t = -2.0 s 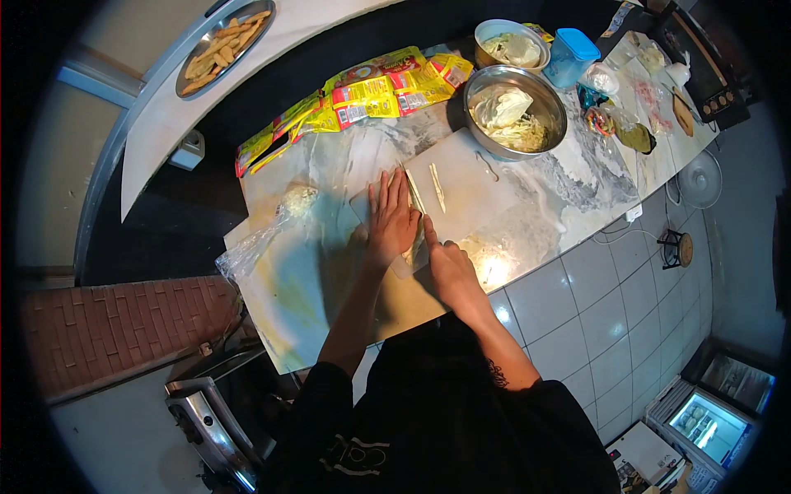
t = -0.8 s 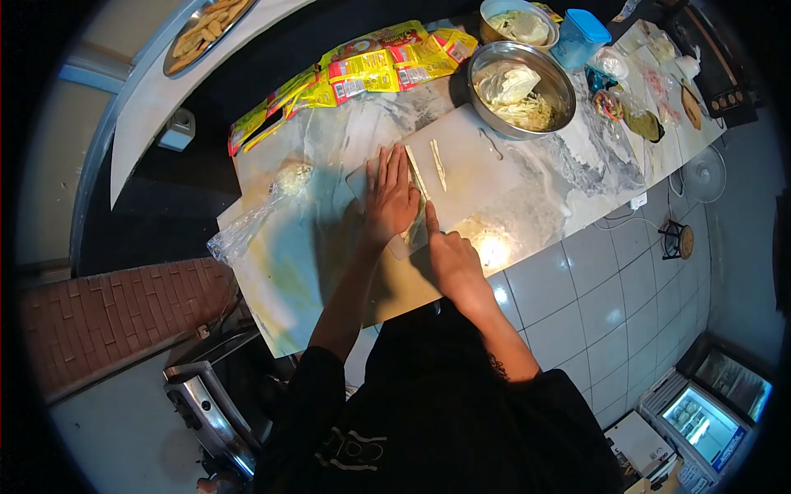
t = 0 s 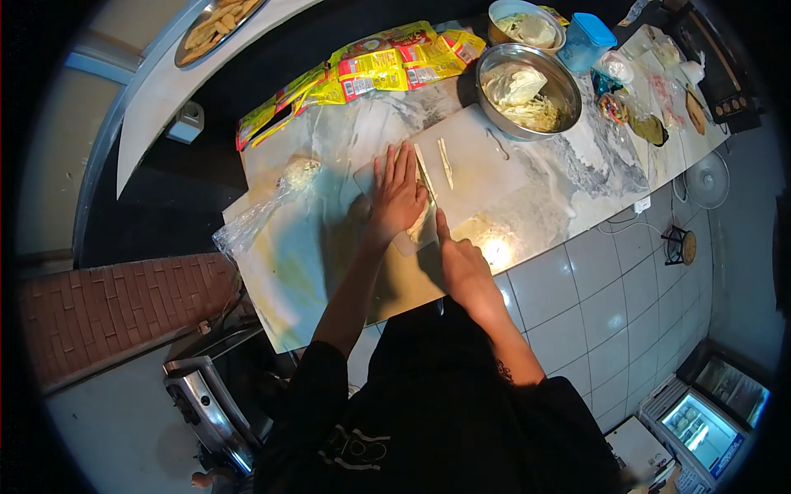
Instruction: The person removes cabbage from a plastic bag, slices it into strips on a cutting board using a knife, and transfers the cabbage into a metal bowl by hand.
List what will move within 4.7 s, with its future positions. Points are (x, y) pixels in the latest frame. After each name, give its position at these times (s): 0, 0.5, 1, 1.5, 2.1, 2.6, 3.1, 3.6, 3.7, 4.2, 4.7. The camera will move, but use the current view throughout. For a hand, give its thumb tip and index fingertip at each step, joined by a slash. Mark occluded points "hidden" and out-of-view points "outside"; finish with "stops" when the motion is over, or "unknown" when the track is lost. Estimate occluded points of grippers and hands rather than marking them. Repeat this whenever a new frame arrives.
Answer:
kitchen knife: (435, 204) (441, 216) (441, 211) (445, 222) (444, 219) (446, 226) (446, 225) (451, 207) (453, 202) (446, 192) (445, 197)
pale cabbage leaf: (419, 208) (419, 208) (420, 207) (420, 207) (419, 205) (419, 204) (420, 203) (417, 193) stops
right hand: (455, 262)/(447, 210) (461, 275)/(454, 223) (459, 270)/(453, 219) (465, 285)/(457, 231) (464, 281)/(455, 226) (471, 293)/(460, 238) (473, 292)/(462, 240) (470, 260)/(463, 211) (473, 254)/(468, 206) (464, 235)/(456, 192) (461, 250)/(457, 202)

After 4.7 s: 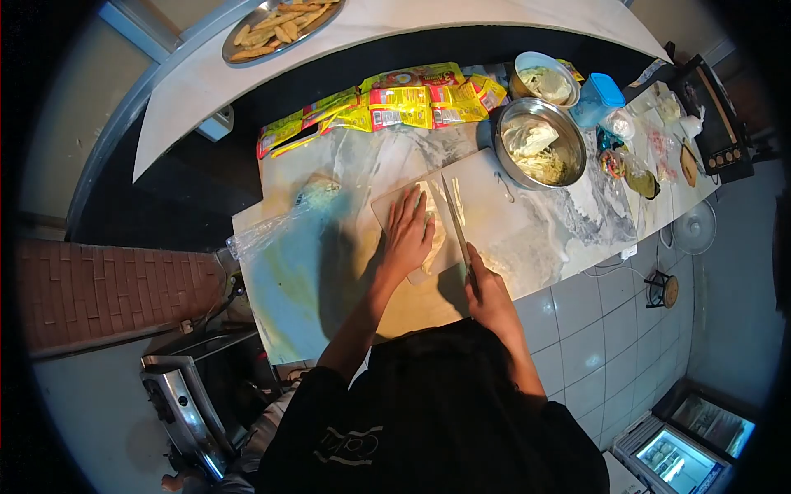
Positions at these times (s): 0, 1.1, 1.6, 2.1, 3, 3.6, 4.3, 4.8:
kitchen knife: (461, 236) (445, 231) (443, 232) (441, 231) (447, 239) (452, 253) stops
right hand: (469, 285)/(471, 241) (462, 285)/(455, 235) (456, 288)/(453, 236) (458, 282)/(451, 231) (462, 295)/(457, 241) (470, 312)/(462, 258) (472, 317)/(464, 261) (465, 310)/(462, 264)

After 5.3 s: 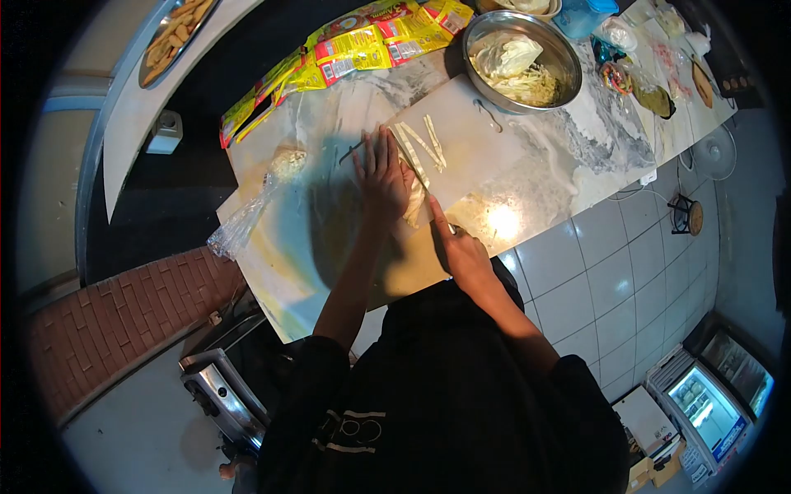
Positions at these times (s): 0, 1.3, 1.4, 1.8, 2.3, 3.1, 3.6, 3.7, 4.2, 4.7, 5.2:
kitchen knife: (426, 193) (417, 179) (414, 177) (411, 183) (411, 182) (422, 190) (419, 190) (422, 193) (427, 201) (428, 200) (435, 210)
right hand: (456, 245)/(437, 196) (449, 234)/(430, 179) (448, 236)/(426, 179) (448, 238)/(423, 183) (448, 235)/(421, 182) (464, 245)/(431, 191) (455, 248)/(432, 190) (463, 253)/(433, 196) (467, 260)/(437, 202) (467, 259)/(436, 203) (477, 270)/(447, 214)

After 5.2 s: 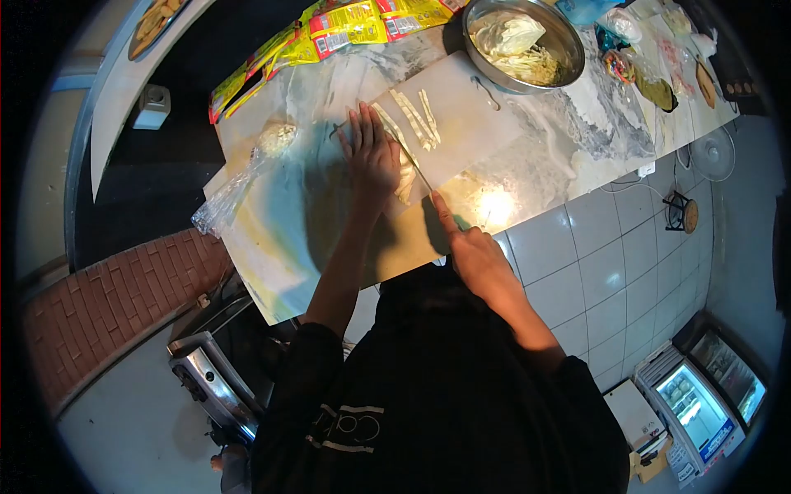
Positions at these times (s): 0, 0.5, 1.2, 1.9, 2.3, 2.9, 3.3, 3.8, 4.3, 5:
kitchen knife: (428, 185) (425, 181) (433, 170) (432, 175) (435, 174) (413, 171) (416, 170) (413, 164) (415, 166) (426, 177)
pale cabbage leaf: (403, 168) (402, 166) (395, 160) (390, 154) (391, 154) (393, 159) (394, 160) stops
left hand: (392, 140)/(372, 109) (389, 140)/(371, 111) (389, 136)/(355, 114) (391, 154)/(373, 135) (392, 156)/(364, 134) (382, 145)/(356, 120) stops
right hand: (470, 250)/(440, 190) (455, 233)/(439, 187) (457, 222)/(449, 175) (450, 212)/(446, 177) (457, 221)/(465, 219) (434, 208)/(444, 192) (442, 217)/(447, 192) (453, 202)/(453, 186) (458, 213)/(455, 193) (459, 215)/(464, 204)

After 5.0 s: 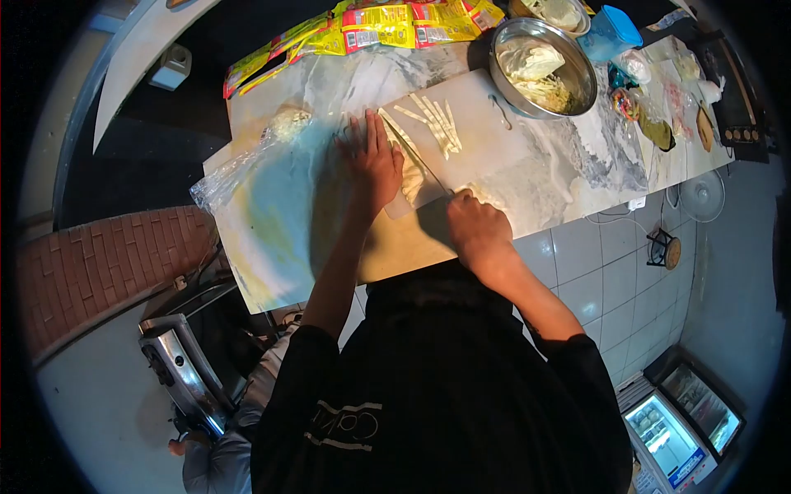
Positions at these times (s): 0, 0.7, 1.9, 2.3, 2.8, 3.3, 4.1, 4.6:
kitchen knife: (438, 182) (438, 186) (446, 204) (442, 208) (434, 203) (439, 196) (431, 172) (436, 172)
left hand: (397, 149)/(376, 116) (398, 152)/(378, 117) (419, 176)/(403, 145) (417, 179)/(405, 145) (418, 180)/(405, 146) (418, 181)/(403, 146) (411, 186)/(391, 156) (410, 184)/(388, 152)
right hand: (465, 222)/(471, 212) (466, 231)/(469, 224) (470, 253)/(474, 243) (455, 267)/(464, 253) (445, 232)/(456, 236) (455, 234)/(468, 238) (444, 204)/(457, 208) (449, 206)/(460, 211)

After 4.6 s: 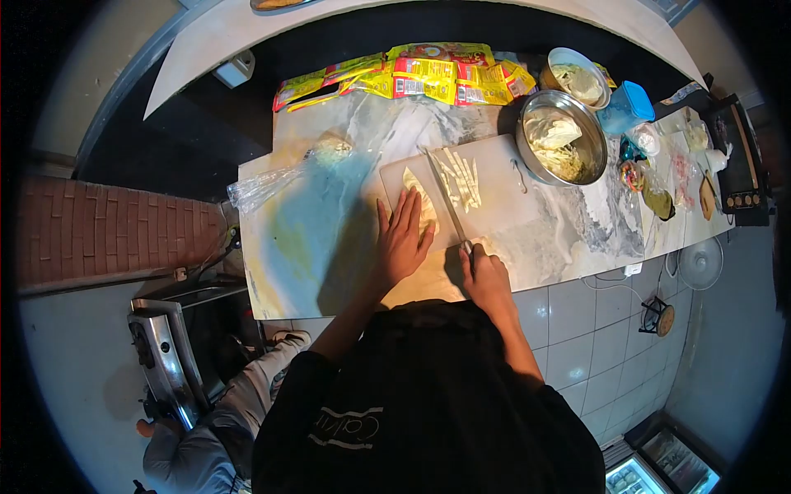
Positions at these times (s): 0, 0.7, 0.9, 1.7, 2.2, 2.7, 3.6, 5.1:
kitchen knife: (456, 221) (477, 239) (474, 237) (447, 227) (442, 226) (446, 232) (447, 236) (439, 233)
left hand: (432, 228)/(417, 196) (435, 227)/(424, 196) (436, 224)/(424, 194) (419, 198)/(407, 174) (418, 197)/(408, 171) (418, 198)/(408, 170) (420, 198)/(410, 170) (428, 228)/(426, 200)
right hand: (463, 253)/(471, 259) (487, 280)/(492, 285) (483, 279)/(490, 283) (462, 269)/(468, 253) (454, 268)/(462, 252) (461, 274)/(465, 258) (465, 281)/(467, 269) (452, 280)/(457, 244)

